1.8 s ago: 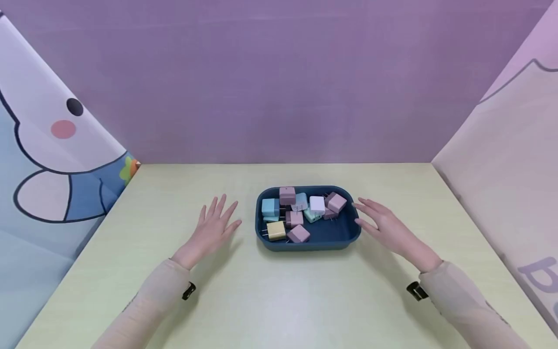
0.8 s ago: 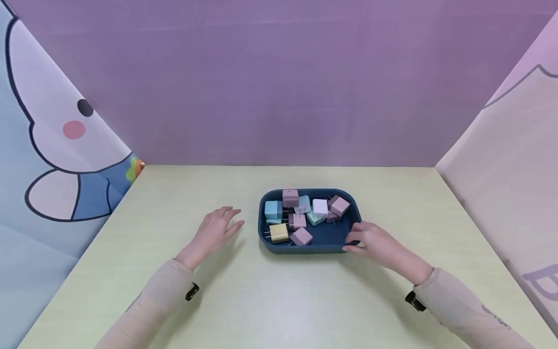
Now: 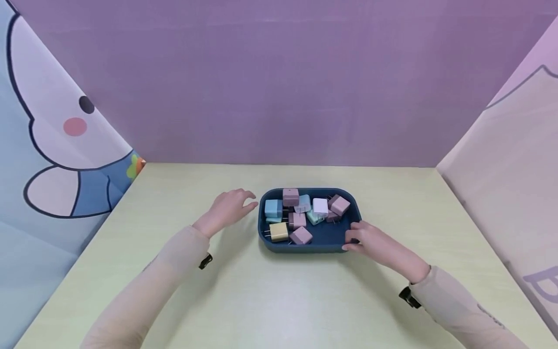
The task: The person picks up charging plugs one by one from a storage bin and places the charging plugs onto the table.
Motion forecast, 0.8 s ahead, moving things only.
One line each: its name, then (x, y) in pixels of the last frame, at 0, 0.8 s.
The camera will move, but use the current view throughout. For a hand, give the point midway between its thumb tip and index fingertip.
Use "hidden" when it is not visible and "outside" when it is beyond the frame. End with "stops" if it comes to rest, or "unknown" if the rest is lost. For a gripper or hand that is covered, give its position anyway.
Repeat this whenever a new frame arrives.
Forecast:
left hand: (254, 201) (283, 188)

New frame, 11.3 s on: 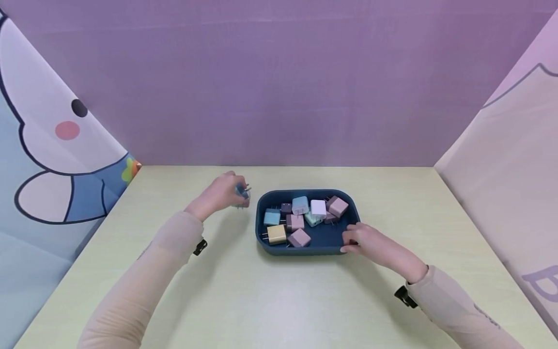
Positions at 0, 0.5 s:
blue charging plug: (242, 190) (230, 186)
left hand: (244, 195) (231, 188)

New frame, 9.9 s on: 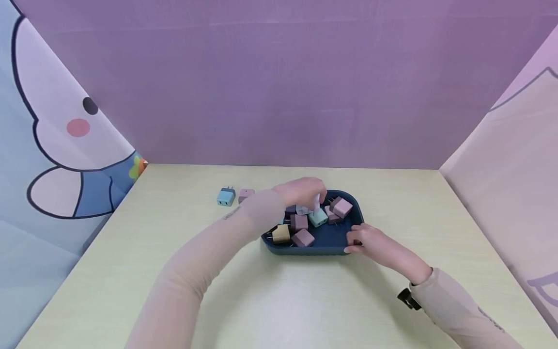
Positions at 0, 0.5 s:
pale lavender charging plug: (316, 202) (304, 199)
left hand: (318, 206) (305, 202)

